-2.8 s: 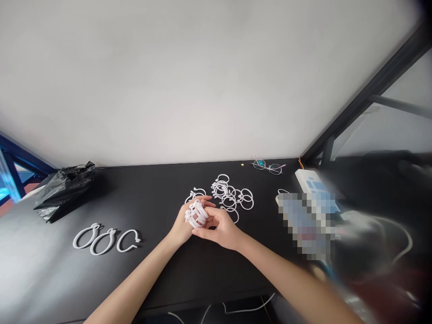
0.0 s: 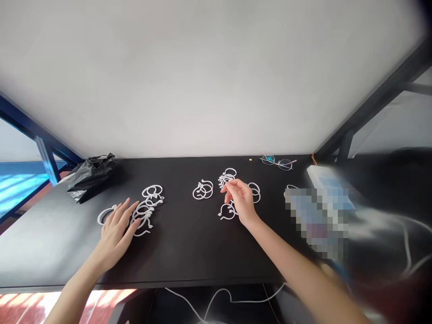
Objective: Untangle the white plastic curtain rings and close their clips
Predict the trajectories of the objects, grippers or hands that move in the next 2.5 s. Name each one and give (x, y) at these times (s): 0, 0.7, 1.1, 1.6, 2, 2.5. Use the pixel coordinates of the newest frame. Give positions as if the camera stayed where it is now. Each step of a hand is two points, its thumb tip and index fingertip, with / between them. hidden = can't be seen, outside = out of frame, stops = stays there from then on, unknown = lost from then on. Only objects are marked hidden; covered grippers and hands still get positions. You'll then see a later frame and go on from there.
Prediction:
small bunch of white curtain rings: (203, 190) (205, 189) (204, 190) (207, 191) (208, 194) (209, 201)
single white curtain ring: (227, 212) (227, 212) (217, 208) (219, 194) (214, 196) (217, 202)
left hand: (135, 219)/(139, 204) (201, 189)/(200, 181) (204, 185)/(202, 186) (207, 187)/(207, 178) (209, 193)/(212, 179) (215, 195)/(216, 185)
right hand: (226, 183)/(226, 189) (232, 204)/(229, 204) (225, 202)/(224, 203) (220, 188)/(221, 189) (228, 184)/(225, 181) (236, 196)/(238, 197)

